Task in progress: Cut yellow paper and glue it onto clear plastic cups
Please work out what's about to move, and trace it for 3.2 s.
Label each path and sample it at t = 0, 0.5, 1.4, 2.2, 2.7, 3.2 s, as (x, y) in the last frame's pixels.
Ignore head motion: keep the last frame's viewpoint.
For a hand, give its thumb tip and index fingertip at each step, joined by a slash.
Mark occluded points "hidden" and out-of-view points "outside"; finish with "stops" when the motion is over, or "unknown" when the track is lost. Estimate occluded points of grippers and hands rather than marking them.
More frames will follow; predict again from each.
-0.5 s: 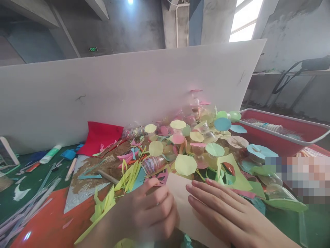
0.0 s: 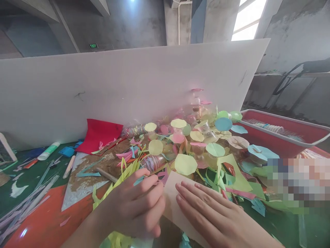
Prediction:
pale peach paper sheet: (181, 205) (181, 205) (182, 200) (180, 203) (191, 209) (186, 200)
clear plastic cup: hidden hidden hidden (172, 240) outside (186, 232)
left hand: (158, 231)/(161, 205) (154, 204)/(159, 202) (157, 197)/(165, 185) (155, 237)/(162, 232) (192, 238)/(194, 206) (190, 224)/(189, 204)
right hand: (196, 224)/(178, 202) (197, 228)/(182, 194) (196, 240)/(178, 205) outside/(179, 212) (225, 229)/(204, 193) (236, 201)/(221, 183)

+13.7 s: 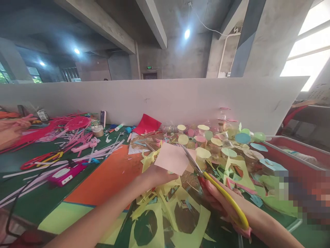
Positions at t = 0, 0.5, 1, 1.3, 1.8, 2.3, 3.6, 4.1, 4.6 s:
pale peach paper sheet: (173, 158) (172, 157) (172, 155) (173, 155) (176, 150) (179, 153) stops
clear plastic cup: hidden hidden hidden (171, 170) (171, 162) stops

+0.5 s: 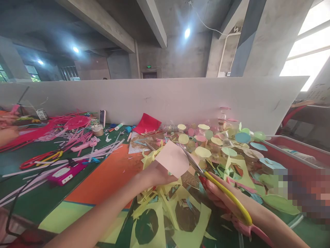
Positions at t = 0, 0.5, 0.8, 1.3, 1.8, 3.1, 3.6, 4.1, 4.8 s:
pale peach paper sheet: (173, 157) (173, 155) (174, 154) (178, 149) (180, 152) stops
clear plastic cup: hidden hidden (173, 170) (172, 162) (173, 164) (176, 163) (175, 164) (173, 163) (172, 161)
right hand: (203, 183)/(201, 185) (207, 178)/(210, 192) (206, 175)/(214, 193) (209, 174)/(217, 197) (207, 175)/(218, 200) (212, 175)/(216, 197) (207, 176)/(219, 206) unknown

